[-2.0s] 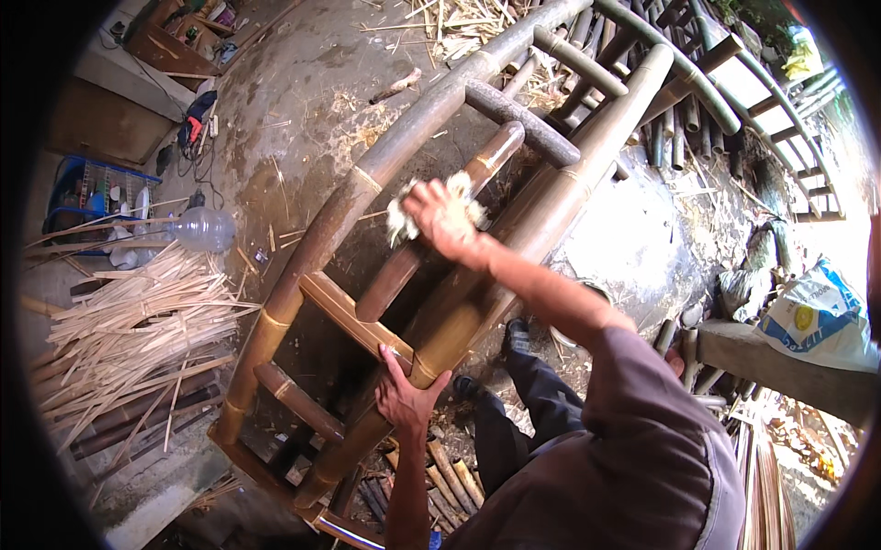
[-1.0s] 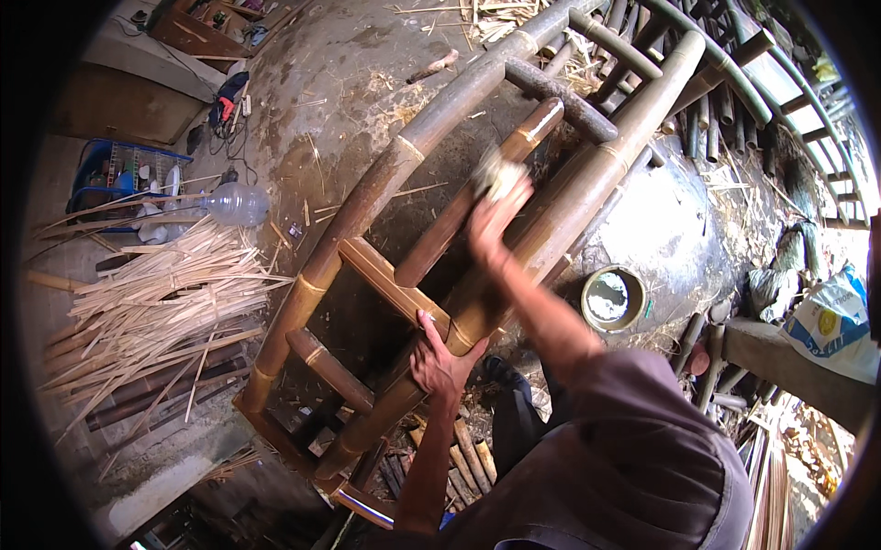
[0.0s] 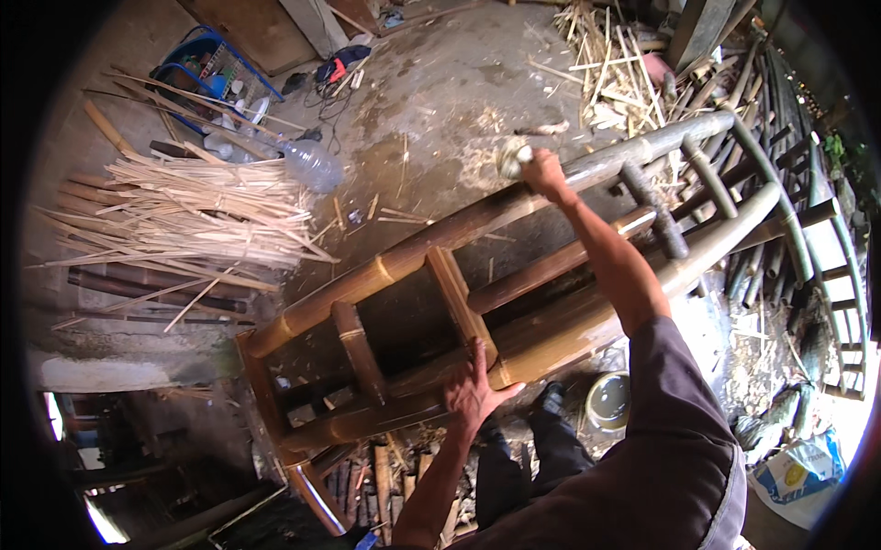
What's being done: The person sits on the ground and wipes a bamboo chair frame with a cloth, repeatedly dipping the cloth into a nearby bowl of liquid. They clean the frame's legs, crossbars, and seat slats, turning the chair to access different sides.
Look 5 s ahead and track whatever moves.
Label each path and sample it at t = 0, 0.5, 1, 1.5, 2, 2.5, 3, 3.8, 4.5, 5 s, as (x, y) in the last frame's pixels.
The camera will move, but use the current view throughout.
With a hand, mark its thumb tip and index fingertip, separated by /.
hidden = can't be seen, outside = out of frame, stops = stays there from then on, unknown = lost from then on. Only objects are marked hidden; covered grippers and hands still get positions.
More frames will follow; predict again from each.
bamboo bench frame: (537, 309) (543, 304) (527, 321) (579, 324) stops
wad of pale cloth with steel scourer: (520, 158) (576, 248) (582, 268) (566, 325) (580, 338) (605, 351) (572, 377) (602, 400) (616, 399) (631, 408)
left hand: (521, 385)/(479, 340) (506, 357)/(465, 308) (503, 335)/(463, 294) (560, 341)/(558, 326) (560, 336)/(568, 324) (604, 353)/(596, 347) (581, 371)/(591, 345) (589, 353)/(612, 348) (600, 375)/(614, 385) (603, 407)/(625, 404)
right hand: (510, 166)/(511, 166) (593, 225)/(570, 223) (599, 256)/(586, 255) (572, 327)/(566, 313) (633, 344)/(633, 321) (620, 367)/(623, 356) (656, 389)/(644, 360) (596, 440)/(623, 416) (599, 423)/(605, 405) (626, 421)/(653, 398)

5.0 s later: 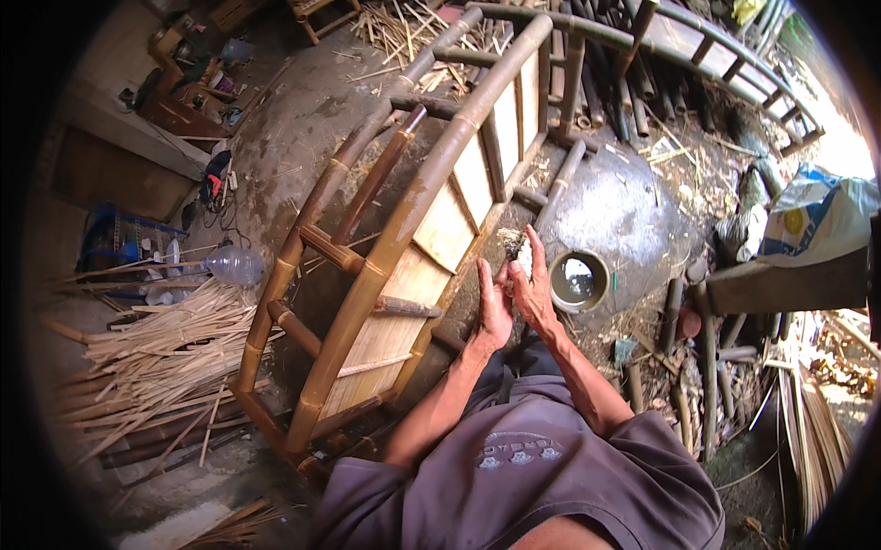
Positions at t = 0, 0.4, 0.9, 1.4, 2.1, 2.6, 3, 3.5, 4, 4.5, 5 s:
bamboo bench frame: (406, 227) (475, 185) (395, 229) (434, 174) (449, 162) (448, 159) (441, 164) (408, 197) (396, 239) (384, 233) (404, 211)
wad of pale cloth with steel scourer: (513, 250) (571, 295) (610, 296) (380, 265) (507, 82) (477, 123) (453, 127) (460, 138) (421, 207) (335, 226) (373, 226)
left hand: (479, 262)/(516, 254) (410, 286)/(375, 256) (348, 298)/(314, 281) (333, 221)/(367, 237) (396, 212)/(390, 226) (388, 222)/(384, 237) (400, 220)/(398, 235) (390, 233)/(381, 227) (344, 300)/(358, 317) (345, 304)/(356, 317) (348, 310)/(355, 320)
right hand: (513, 261)/(528, 230) (573, 289)/(573, 288) (604, 294)/(611, 287) (383, 293)/(376, 273) (505, 76)/(518, 75) (471, 121)/(481, 109) (448, 141)/(452, 127) (450, 154)/(452, 145) (432, 208)/(417, 193) (351, 250)/(337, 239) (396, 224)/(387, 242)

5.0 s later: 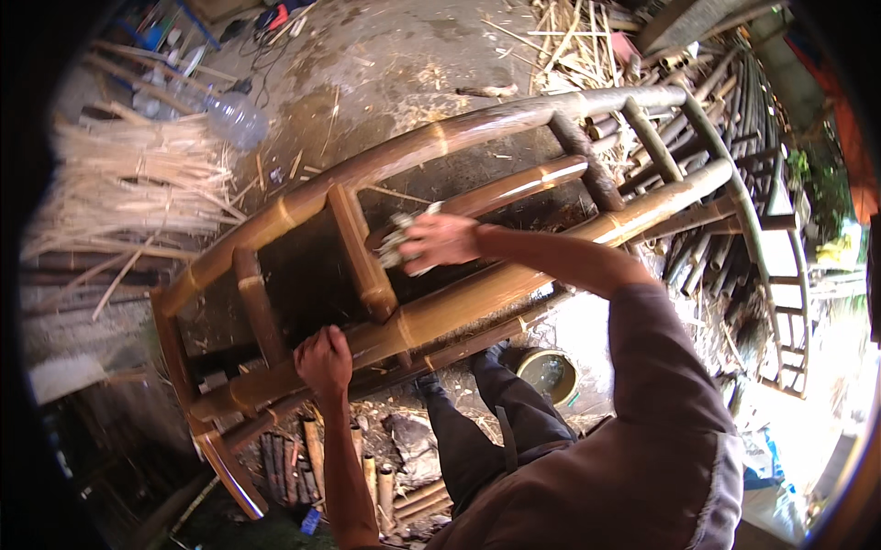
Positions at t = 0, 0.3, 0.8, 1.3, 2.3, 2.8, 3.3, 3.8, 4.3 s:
bamboo bench frame: (468, 282) (477, 277) (503, 251) (502, 245) (498, 244) (490, 250) (473, 256) (479, 248) (493, 253)
wad of pale cloth with steel scourer: (407, 236) (562, 173) (566, 117) (557, 111) (557, 123) (554, 120) (568, 135) (572, 118) (595, 168)
left hand: (332, 329)/(332, 338) (326, 332)/(328, 334) (508, 280)/(477, 267) (500, 277)/(474, 272) (500, 268)/(478, 278) (498, 267)/(479, 279) stops
right hand: (433, 254)/(412, 266) (574, 190)/(548, 182) (559, 119)/(568, 107) (539, 118)/(548, 106) (555, 139)/(545, 126) (543, 140)/(540, 124) (566, 144)/(555, 137) (559, 126)/(563, 111) (597, 197)/(593, 176)

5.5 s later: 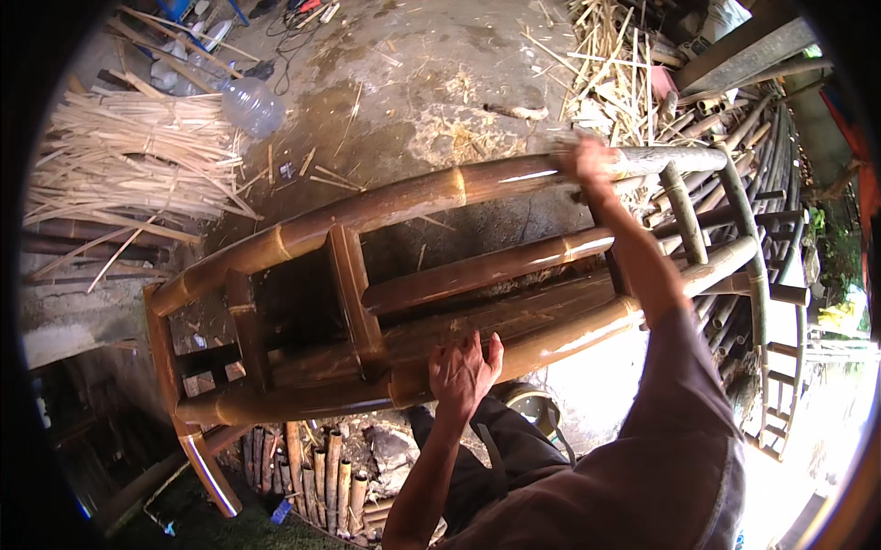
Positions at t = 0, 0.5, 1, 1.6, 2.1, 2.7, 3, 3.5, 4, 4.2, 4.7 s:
bamboo bench frame: (475, 316) (476, 317) (478, 315) (455, 322) (441, 331) (458, 325) (468, 323) (487, 314) (484, 312) stops
wad of pale cloth with steel scourer: (578, 159) (579, 160) (562, 174) (473, 194) (385, 212) (477, 172) (350, 203) (336, 198) (483, 168) (603, 156) (576, 163)
right hand: (550, 150)/(560, 142) (535, 157)/(535, 147) (546, 194)/(519, 192) (478, 212)/(451, 220) (403, 218)/(373, 228) (451, 179)/(460, 161) (353, 204)/(355, 180) (313, 211)/(320, 190) (486, 167)/(496, 148) (575, 150)/(585, 138) (592, 151)/(598, 132)

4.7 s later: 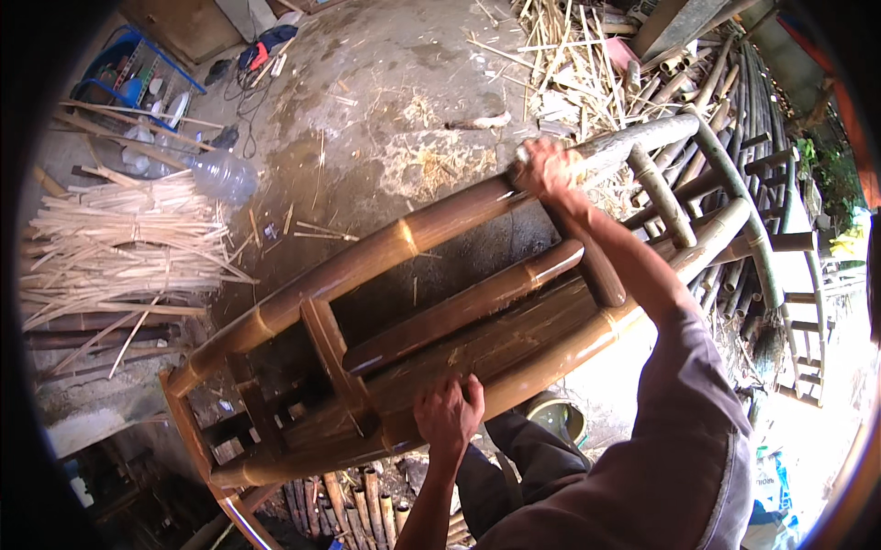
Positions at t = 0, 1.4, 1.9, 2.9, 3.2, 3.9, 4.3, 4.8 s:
bamboo bench frame: (468, 344) (445, 357) (445, 365) (492, 352) (494, 356) (483, 353) (519, 347) (516, 334)
wad of pale cloth with steel scourer: (540, 165) (342, 334) (321, 299) (498, 279) (546, 260) (527, 312) (667, 265) (630, 273)
left hand: (466, 379)/(456, 382) (472, 365)/(476, 349) (486, 372)/(473, 370) (455, 371)/(444, 377) (473, 364)/(464, 369) (454, 369)/(443, 377) (457, 371)/(445, 379) (442, 377)/(429, 383)
right hand: (554, 147)/(556, 126) (314, 334)/(362, 293) (315, 345)/(305, 324) (513, 261)/(526, 266) (568, 251)/(557, 251) (516, 313)/(514, 301) (652, 255)/(665, 245) (638, 259)/(640, 243)

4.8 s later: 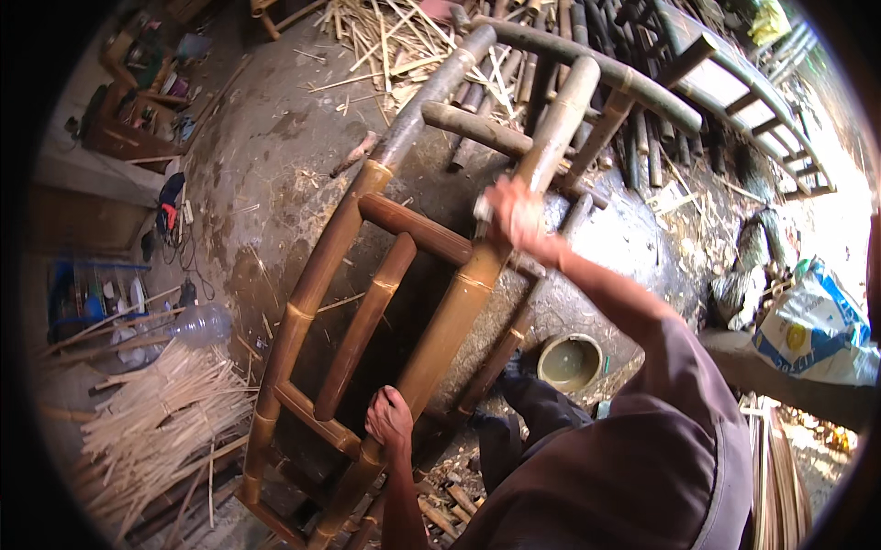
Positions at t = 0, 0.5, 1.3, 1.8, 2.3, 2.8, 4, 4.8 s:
bamboo bench frame: (434, 323) (440, 310) (417, 323) (408, 381) (400, 388) (396, 389) (410, 339) (410, 362)
wad of pale cloth with steel scourer: (501, 213) (570, 140) (424, 357) (386, 413) (377, 443) (363, 467) (547, 361) (400, 393)
left hand: (386, 389)/(387, 396) (380, 388)/(378, 390) (400, 346)/(384, 338) (419, 323)/(408, 320) (424, 321)/(414, 308) (412, 328)/(402, 311) (380, 335)/(368, 329) (372, 393)/(381, 380)
right hand: (500, 196)/(494, 180) (553, 149)/(562, 139) (444, 325)/(438, 318) (400, 400)/(391, 393) (378, 431)/(390, 423) (354, 461)/(364, 456) (555, 358)/(547, 355) (413, 383)/(394, 368)

